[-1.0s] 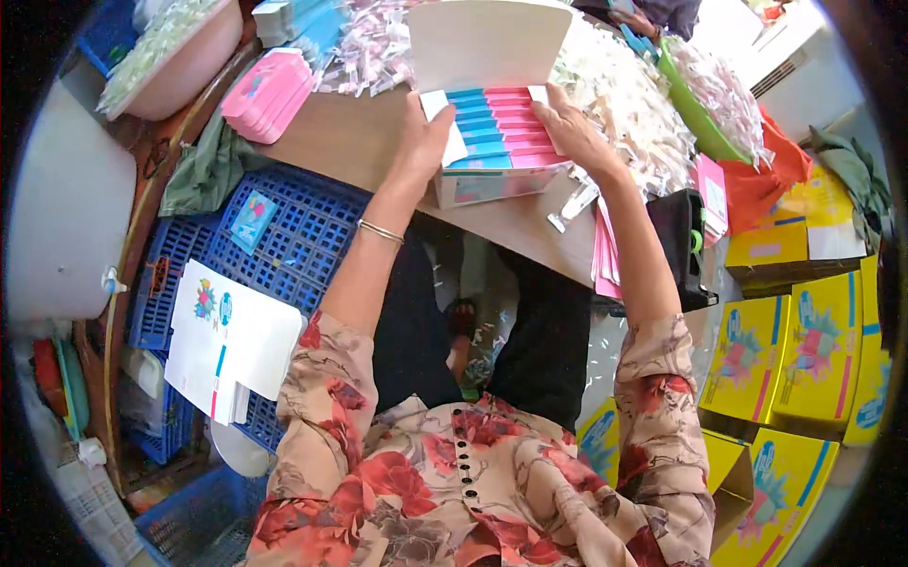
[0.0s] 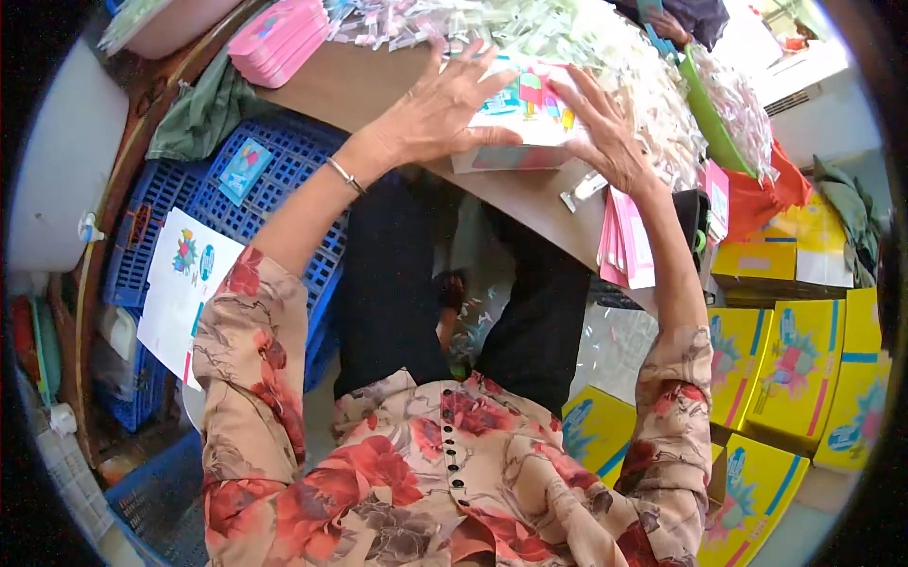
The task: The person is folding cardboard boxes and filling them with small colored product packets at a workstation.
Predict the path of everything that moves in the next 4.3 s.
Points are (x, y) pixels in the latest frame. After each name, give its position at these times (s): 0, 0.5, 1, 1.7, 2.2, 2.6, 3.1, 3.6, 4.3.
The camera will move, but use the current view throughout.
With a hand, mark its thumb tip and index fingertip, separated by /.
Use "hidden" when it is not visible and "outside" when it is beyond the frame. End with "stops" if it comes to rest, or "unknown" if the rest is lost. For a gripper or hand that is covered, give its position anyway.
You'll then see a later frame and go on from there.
white printed cardboard product box: (516, 116) (518, 115) (519, 110) (513, 110) (515, 101) (515, 101) (521, 100) (536, 101) (521, 103)
left hand: (514, 135)/(505, 68) (509, 134)/(514, 96) (526, 140)/(529, 113) (496, 141)/(516, 101) (487, 130)/(497, 87) (481, 133)/(496, 101) (528, 137)/(550, 108) (530, 121)/(540, 106) (514, 112)/(524, 94)
right hand: (564, 147)/(554, 84) (560, 134)/(564, 81) (577, 126)/(556, 100) (535, 130)/(530, 96) (533, 117)/(526, 103) (562, 132)/(553, 97) (558, 134)/(549, 93) (756, 208)/(745, 189) (698, 269)/(689, 273)

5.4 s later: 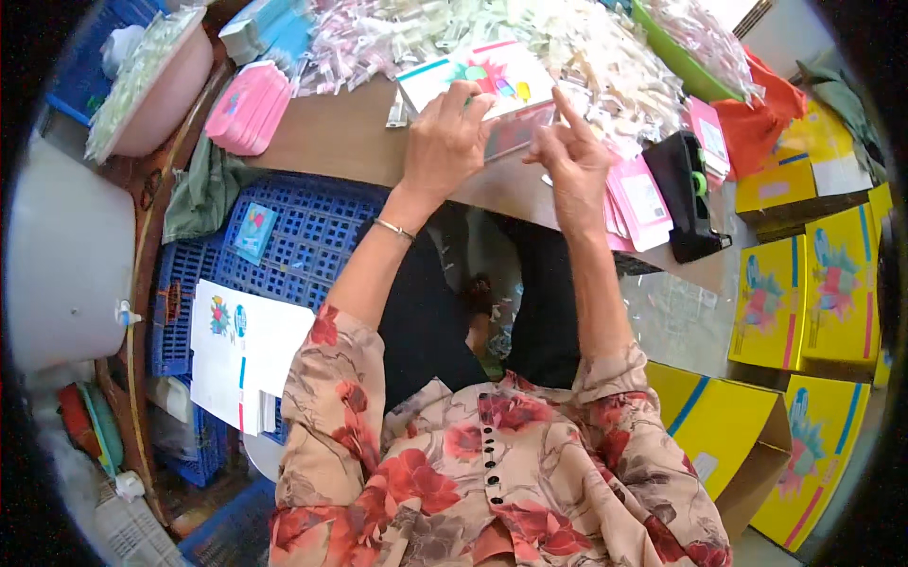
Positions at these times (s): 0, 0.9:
left hand: (489, 124)/(486, 101) (487, 126)/(503, 109)
right hand: (541, 128)/(548, 98) (511, 117)/(536, 85)

